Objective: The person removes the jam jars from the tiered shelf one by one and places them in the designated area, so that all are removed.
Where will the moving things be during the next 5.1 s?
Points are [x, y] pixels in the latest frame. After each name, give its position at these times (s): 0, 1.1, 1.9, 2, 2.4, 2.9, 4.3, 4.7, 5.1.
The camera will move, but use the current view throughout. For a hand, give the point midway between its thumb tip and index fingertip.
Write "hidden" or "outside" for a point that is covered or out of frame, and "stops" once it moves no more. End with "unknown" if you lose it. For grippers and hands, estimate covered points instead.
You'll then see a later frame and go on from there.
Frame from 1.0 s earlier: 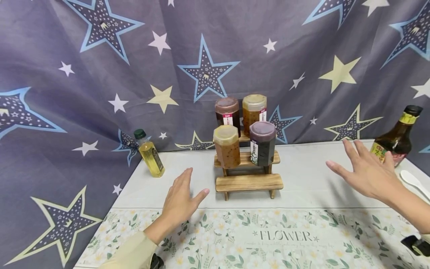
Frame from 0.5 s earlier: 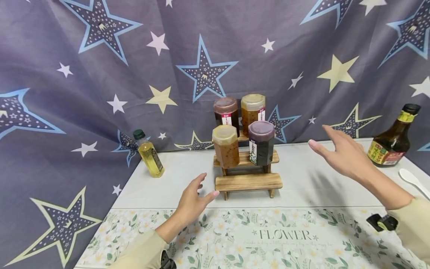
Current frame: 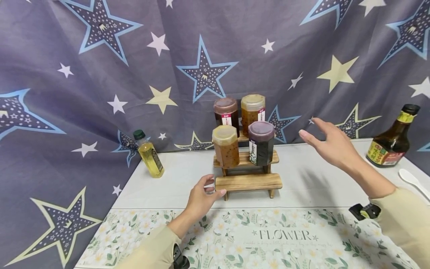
amber jam jar: [253, 112] [253, 112] [253, 112] [253, 113] [252, 113] [253, 113] [304, 119] [312, 131] [309, 147]
right hand: [302, 125] [280, 102] [250, 100] [247, 101] [244, 103] [244, 105] [296, 108] [305, 121] [303, 136]

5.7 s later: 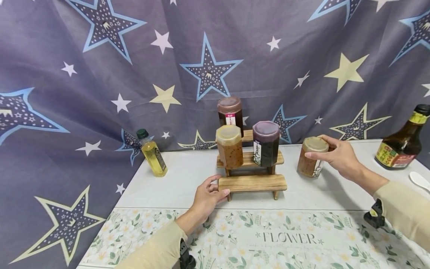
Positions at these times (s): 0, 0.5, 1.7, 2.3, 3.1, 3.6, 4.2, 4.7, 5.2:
right hand: [305, 146] [306, 149] [301, 107] [274, 102] [245, 102] [232, 99] [220, 106] [219, 108] [223, 105]

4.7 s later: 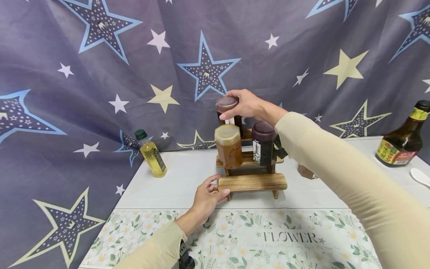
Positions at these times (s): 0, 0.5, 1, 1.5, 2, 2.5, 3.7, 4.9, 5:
dark red jam jar: [228, 114] [233, 111] [246, 99] [273, 93] [306, 98] [333, 105] [344, 156] [342, 160] [335, 165]
right hand: [217, 108] [221, 105] [235, 89] [262, 82] [296, 88] [327, 93] [338, 144] [339, 145] [342, 139]

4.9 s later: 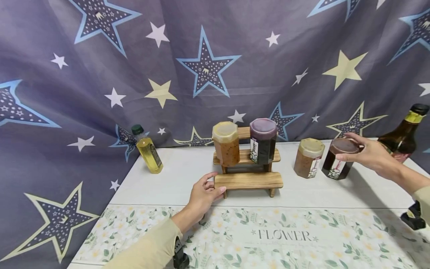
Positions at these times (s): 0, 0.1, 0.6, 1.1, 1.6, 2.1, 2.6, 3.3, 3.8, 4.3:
dark red jam jar: [341, 158] [330, 166] stops
dark purple jam jar: [263, 141] [263, 141] [263, 141] [263, 141] [263, 141] [263, 141] [262, 142] [266, 142] [278, 139] [295, 145]
right hand: [335, 144] [338, 139] [331, 123] [301, 119] [274, 120] [261, 127] [251, 133] [255, 133] [269, 128] [287, 131]

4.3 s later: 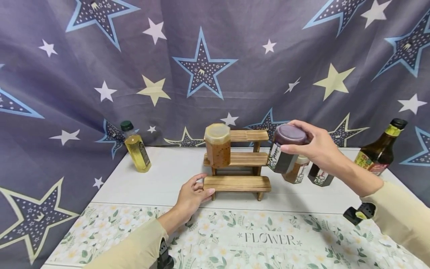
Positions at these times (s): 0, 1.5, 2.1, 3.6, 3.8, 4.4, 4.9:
dark purple jam jar: [286, 149] [309, 182] [308, 188] [305, 191] stops
right hand: [279, 136] [304, 167] [302, 174] [298, 166] [289, 153] [246, 138] [219, 132]

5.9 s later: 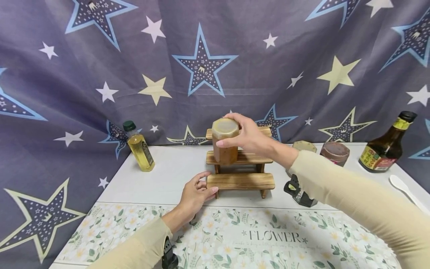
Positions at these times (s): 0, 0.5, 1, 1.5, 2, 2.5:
orange jam jar: [225, 142] [252, 136] [293, 138] [331, 141] [356, 156] [358, 173]
right hand: [216, 130] [243, 124] [286, 125] [326, 127] [348, 141] [350, 157]

